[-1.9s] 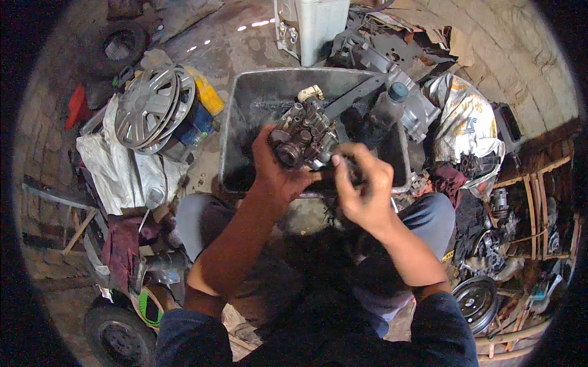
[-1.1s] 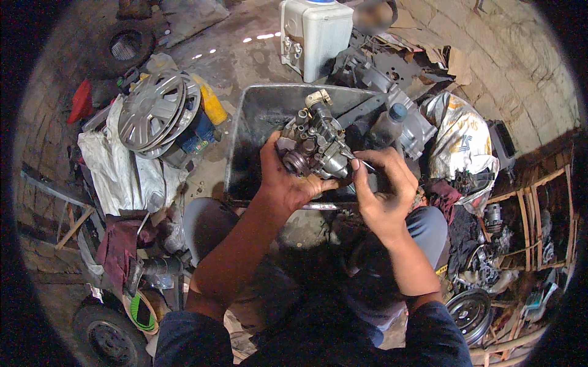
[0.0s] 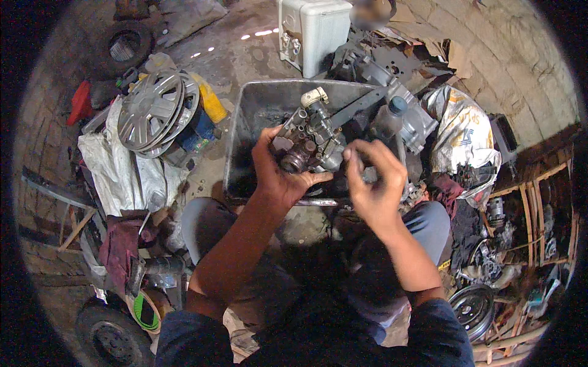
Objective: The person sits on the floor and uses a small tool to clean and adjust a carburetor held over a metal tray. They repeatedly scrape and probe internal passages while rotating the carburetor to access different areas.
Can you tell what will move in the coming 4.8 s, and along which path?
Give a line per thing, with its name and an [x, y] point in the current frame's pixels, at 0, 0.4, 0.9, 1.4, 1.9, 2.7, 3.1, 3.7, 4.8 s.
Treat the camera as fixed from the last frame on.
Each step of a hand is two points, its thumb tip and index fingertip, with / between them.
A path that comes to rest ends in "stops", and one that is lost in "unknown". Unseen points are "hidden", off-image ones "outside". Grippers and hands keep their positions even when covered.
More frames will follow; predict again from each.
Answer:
grey metal carburetor: [311, 138] [311, 136] [307, 137] [302, 133] [328, 149] [351, 158] [345, 147] [344, 149] [348, 152]
small flat metal tool: [360, 161] [366, 160] [360, 163] [354, 149] [374, 163] [391, 184] [388, 163] [377, 168] [385, 168]
left hand: [269, 128]/[307, 116] [274, 129]/[303, 116] [273, 128]/[294, 115] [270, 125]/[289, 114] [317, 140]/[322, 121] [337, 143]/[340, 126] [330, 134]/[338, 123] [319, 130]/[341, 127] [328, 151]/[338, 129]
right hand: [348, 157]/[350, 151] [351, 148]/[350, 155] [347, 150]/[350, 159] [351, 148]/[347, 147] [374, 165]/[371, 155] [387, 185]/[391, 180] [387, 167]/[387, 161] [372, 173]/[376, 166] [382, 169]/[383, 158]

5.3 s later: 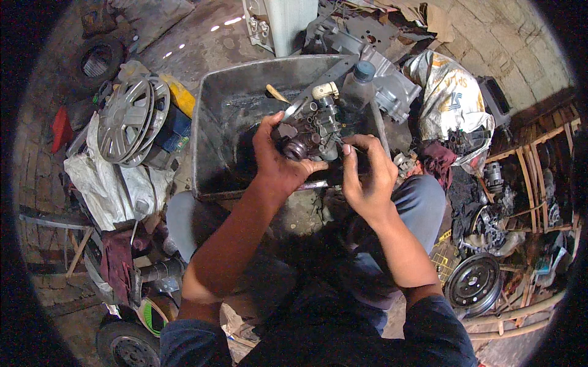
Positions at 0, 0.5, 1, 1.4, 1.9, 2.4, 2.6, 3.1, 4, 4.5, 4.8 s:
small flat metal tool: [354, 147] [346, 155] [347, 156] [369, 135] [369, 149] [360, 154] [359, 154] [366, 142] [356, 144] [358, 145] [364, 138]
left hand: [277, 126]/[307, 109] [274, 111]/[309, 107] [271, 119]/[305, 105] [271, 114]/[316, 107] [274, 116]/[315, 108] [268, 117]/[311, 108] [269, 114]/[315, 107] [273, 116]/[314, 107] [273, 115]/[313, 109] [273, 116]/[312, 109] [267, 115]/[314, 106]
right hand: [349, 149]/[351, 143] [342, 153]/[346, 144] [340, 153]/[343, 146] [361, 134]/[364, 130] [366, 139]/[368, 139] [356, 145]/[359, 144] [356, 145]/[359, 144] [358, 140]/[364, 136] [352, 145]/[354, 141] [358, 142]/[358, 141] [362, 139]/[362, 138]

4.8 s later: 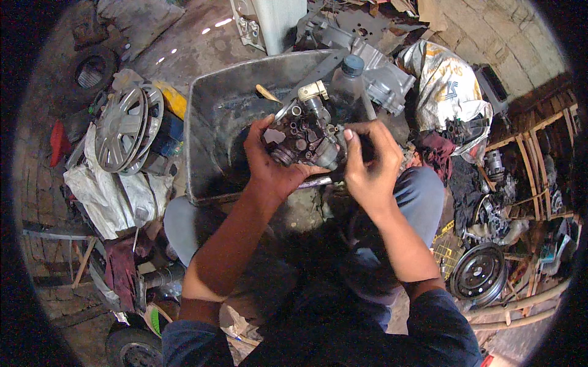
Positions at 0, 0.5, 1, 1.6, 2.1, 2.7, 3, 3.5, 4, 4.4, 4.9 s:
small flat metal tool: [356, 134] [353, 135] [357, 136] [355, 138] [346, 144] [346, 143] [348, 140] [350, 134] [362, 136] [358, 149] [357, 145]
left hand: [256, 116]/[304, 104] [262, 117]/[303, 107] [256, 118]/[302, 105] [263, 115]/[307, 106] [262, 117]/[303, 107] [258, 119]/[301, 108] [260, 118]/[301, 106] [257, 117]/[301, 107] [269, 116]/[313, 110] [263, 117]/[307, 108] [264, 115]/[306, 108]

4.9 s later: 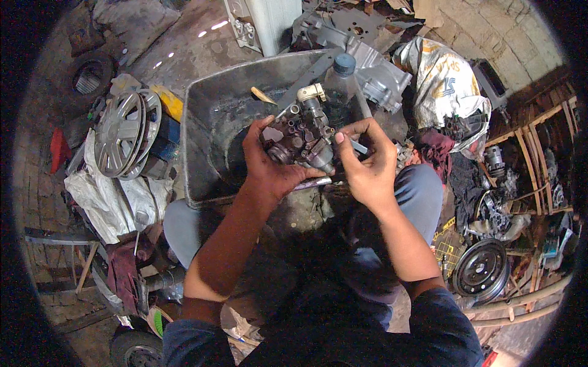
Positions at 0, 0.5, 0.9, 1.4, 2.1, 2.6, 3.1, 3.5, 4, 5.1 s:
grey metal carburetor: [300, 134] [298, 134] [298, 135] [296, 136] [278, 121] [252, 123] [263, 117] [273, 124] [257, 146] [254, 149]
small flat metal tool: [352, 144] [351, 138] [346, 144] [343, 148] [359, 114] [254, 79] [287, 80] [294, 94] [303, 121] [303, 160]
left hand: [258, 117]/[300, 108] [257, 117]/[313, 111] [255, 120]/[301, 107] [249, 120]/[297, 109] [239, 111]/[286, 94] [214, 116]/[270, 90] [236, 96]/[270, 80] [273, 105]/[281, 90] [261, 130]/[249, 126] [260, 129]/[241, 132]
right hand: [341, 134]/[345, 132] [345, 138]/[348, 135] [340, 145]/[342, 139] [337, 149]/[339, 144] [367, 127]/[353, 122] [275, 186]/[266, 41] [268, 170]/[305, 41] [287, 167]/[295, 61] [298, 181]/[306, 82] [295, 161]/[294, 156]

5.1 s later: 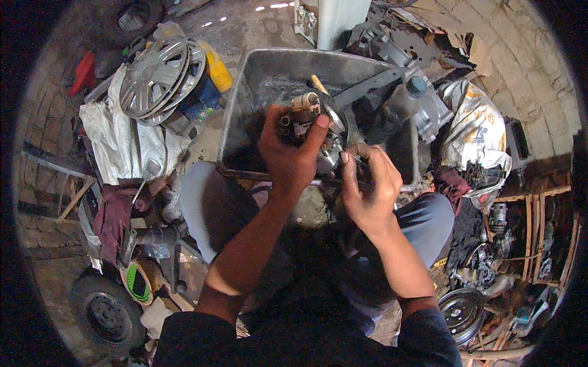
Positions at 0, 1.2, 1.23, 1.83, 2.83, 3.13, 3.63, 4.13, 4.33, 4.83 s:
small flat metal tool: [356, 160] [363, 158] [362, 158] [351, 162] [357, 159] [362, 161] [348, 163] [346, 165] [346, 163] [363, 149]
right hand: [346, 159]/[350, 154] [357, 158]/[364, 154] [356, 158]/[363, 154] [344, 162]/[350, 153] [349, 160]/[355, 149] [353, 162]/[358, 152] [342, 160]/[347, 152] [340, 162]/[343, 154] [340, 159]/[344, 153] [356, 147]/[361, 145]

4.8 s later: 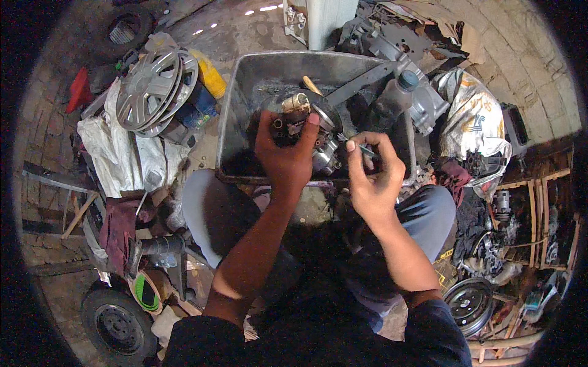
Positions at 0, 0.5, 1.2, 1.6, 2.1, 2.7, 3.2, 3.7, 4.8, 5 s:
small flat metal tool: [358, 147] [353, 152] [346, 161] [348, 157] [345, 161] [346, 161] [347, 159] [347, 158] [367, 141] [359, 146]
right hand: [352, 144]/[356, 142] [348, 151]/[346, 142] [341, 155]/[344, 151] [340, 155]/[344, 150] [338, 158]/[341, 153] [340, 159]/[344, 154] [340, 157]/[343, 151] [341, 156]/[344, 151] [360, 141]/[364, 138] [356, 147]/[358, 142]

